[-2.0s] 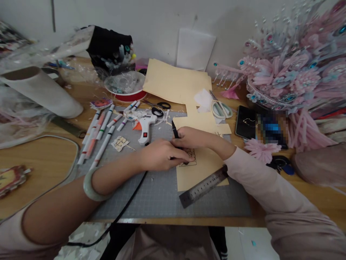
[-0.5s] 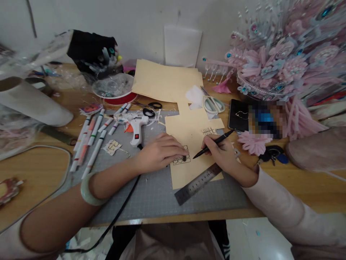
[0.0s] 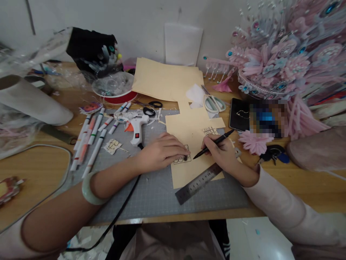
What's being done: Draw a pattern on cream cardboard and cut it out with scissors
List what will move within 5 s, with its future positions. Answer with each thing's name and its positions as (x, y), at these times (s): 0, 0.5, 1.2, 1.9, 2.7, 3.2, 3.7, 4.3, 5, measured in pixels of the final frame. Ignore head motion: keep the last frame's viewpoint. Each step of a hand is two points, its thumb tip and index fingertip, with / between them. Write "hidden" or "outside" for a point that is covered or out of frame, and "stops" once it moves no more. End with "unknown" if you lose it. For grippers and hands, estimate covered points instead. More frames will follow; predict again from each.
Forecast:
black marker pen: (214, 144) (214, 145) (208, 179) (206, 180) (212, 159) (214, 133) (177, 133) (177, 133) (207, 131)
black pen cap: (185, 157) (185, 158) hidden hidden hidden (185, 159) (170, 156) (169, 157) (184, 159)
notched cream cardboard sheet: (194, 141) (194, 141) (194, 141) (194, 141) (194, 141) (195, 141) (196, 149) (196, 149) (194, 140)
left hand: (184, 155)/(190, 155) (183, 154)/(190, 155) (185, 157)/(190, 159) (186, 156)/(191, 158) (186, 157)/(191, 159) (182, 155)/(191, 157) (176, 156)/(189, 156) (176, 156)/(190, 156) (184, 158)/(190, 157)
right hand: (203, 138)/(202, 150) (203, 140)/(202, 152) (194, 172)/(189, 173) (195, 172)/(189, 172) (198, 155)/(199, 164) (207, 124)/(206, 137) (170, 139)/(180, 143) (171, 137)/(181, 140) (199, 126)/(201, 137)

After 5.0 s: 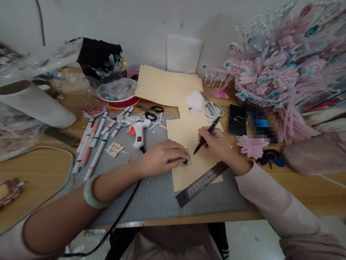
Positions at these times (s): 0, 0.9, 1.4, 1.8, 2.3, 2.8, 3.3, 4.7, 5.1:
black marker pen: (207, 135) (208, 143) (209, 148) (209, 147) (210, 150) (213, 166) (208, 178) (216, 152) (215, 152)
black pen cap: (185, 162) (188, 161) (189, 160) hidden hidden hidden hidden (178, 159) (177, 162)
left hand: (185, 161)/(190, 160) (188, 159)/(193, 159) (187, 159)/(193, 158) (188, 160)/(194, 159) (191, 162)/(196, 161) (190, 160)/(194, 159) (191, 161)/(195, 160) (179, 155)/(182, 156) (178, 159)/(182, 161)
right hand: (199, 131)/(200, 141) (199, 139)/(199, 149) (198, 144)/(201, 155) (198, 144)/(201, 154) (197, 148)/(202, 157) (201, 160)/(203, 169) (196, 171)/(193, 173) (207, 146)/(203, 155) (205, 147)/(203, 157)

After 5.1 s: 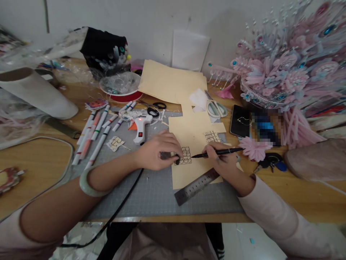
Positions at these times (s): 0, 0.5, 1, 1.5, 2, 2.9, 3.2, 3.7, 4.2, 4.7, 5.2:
black marker pen: (217, 152) (215, 161) (214, 165) (210, 175) (192, 191) (194, 188) (197, 184) (201, 189) (200, 188) (193, 189) (198, 186)
black pen cap: (177, 160) (176, 162) (167, 157) (167, 159) (166, 157) (166, 157) (166, 157) (167, 157) (168, 158) stops
left hand: (179, 156)/(183, 159) (179, 159)/(184, 164) (178, 158)/(183, 163) (178, 161)/(182, 166) (177, 160)/(182, 167) (177, 160)/(182, 167) (177, 160)/(182, 166) (179, 159)/(184, 164) (183, 159)/(189, 163) stops
right hand: (207, 146)/(204, 156) (202, 156)/(202, 164) (201, 160)/(202, 167) (196, 169)/(193, 173) (179, 184)/(178, 179) (182, 180)/(183, 178) (184, 176)/(183, 176) (185, 182)/(183, 179) (185, 181)/(183, 177) (181, 179)/(182, 176) (188, 177)/(187, 176)

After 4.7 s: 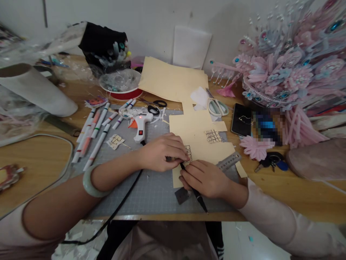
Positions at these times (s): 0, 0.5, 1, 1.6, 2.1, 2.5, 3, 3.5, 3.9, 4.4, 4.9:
black marker pen: (194, 188) (199, 185) (201, 185) (205, 187) (203, 186) (200, 187) (203, 187) (206, 182) (206, 186) stops
left hand: (182, 158)/(189, 164) (182, 159)/(188, 164) (183, 159)/(189, 164) (189, 157)/(194, 159) (190, 159)/(195, 161) (189, 160)/(195, 162) (188, 160)/(194, 161) (190, 159)/(194, 161) (190, 160)/(194, 161) (193, 159)/(197, 158) (193, 161)/(197, 161)
right hand: (182, 178)/(183, 175) (189, 176)/(187, 175) (188, 176)/(187, 176) (193, 177)/(190, 177) (190, 176)/(189, 177) (190, 177)/(188, 174) (192, 178)/(191, 178) (196, 173)/(192, 173) (195, 176)/(192, 178) (198, 174)/(194, 175) (198, 174)/(194, 175)

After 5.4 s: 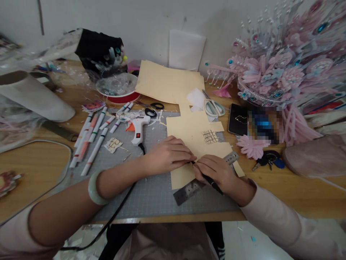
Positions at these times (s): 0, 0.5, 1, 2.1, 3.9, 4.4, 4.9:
black marker pen: (208, 178) (233, 157) (216, 163) hidden (220, 119) (195, 89) (195, 89)
black pen cap: hidden hidden (175, 136) (183, 140) hidden hidden hidden
notched cream cardboard sheet: (194, 142) (194, 142) (193, 144) (193, 144) (193, 144) (198, 144) (188, 133)
white and mint scissors: (213, 107) (213, 107) (213, 107) (213, 107) (213, 107) (212, 106) (227, 85)
left hand: (191, 161)/(195, 161) (178, 141)/(182, 140) (173, 137)/(173, 136) (175, 138)/(174, 137) (172, 143)/(171, 132) (174, 146)/(178, 136) (161, 148)/(174, 129)
right hand: (196, 167)/(193, 171) (215, 147)/(207, 153) (200, 143)/(199, 153) (212, 136)/(207, 141) (190, 110)/(199, 116) (207, 101)/(208, 98) (219, 71)/(215, 82)

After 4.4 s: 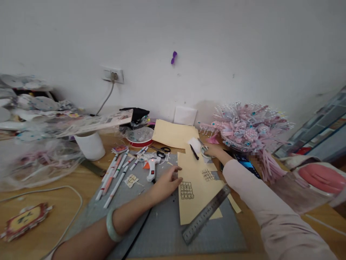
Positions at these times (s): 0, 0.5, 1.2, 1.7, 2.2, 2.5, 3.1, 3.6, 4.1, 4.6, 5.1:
notched cream cardboard sheet: (197, 181) (189, 171) (169, 134) (158, 134) (164, 148) (164, 147) (164, 137) stops
white and mint scissors: (205, 149) (212, 137) (194, 174) (186, 193) (190, 180) (190, 178) (189, 180) (192, 175) stops
left hand: (180, 179)/(183, 172) (171, 181)/(180, 167) (164, 158)/(161, 144) (165, 157)/(157, 143) (173, 164)/(168, 154) (171, 156)/(170, 152) (167, 158)/(167, 150) (170, 161)/(168, 152) stops
right hand: (201, 146)/(201, 144) (206, 131)/(204, 136) (197, 172)/(187, 181) (196, 186)/(175, 200) (195, 177)/(182, 186) (194, 175)/(181, 183) (190, 184)/(181, 184) (194, 184)/(184, 179) stops

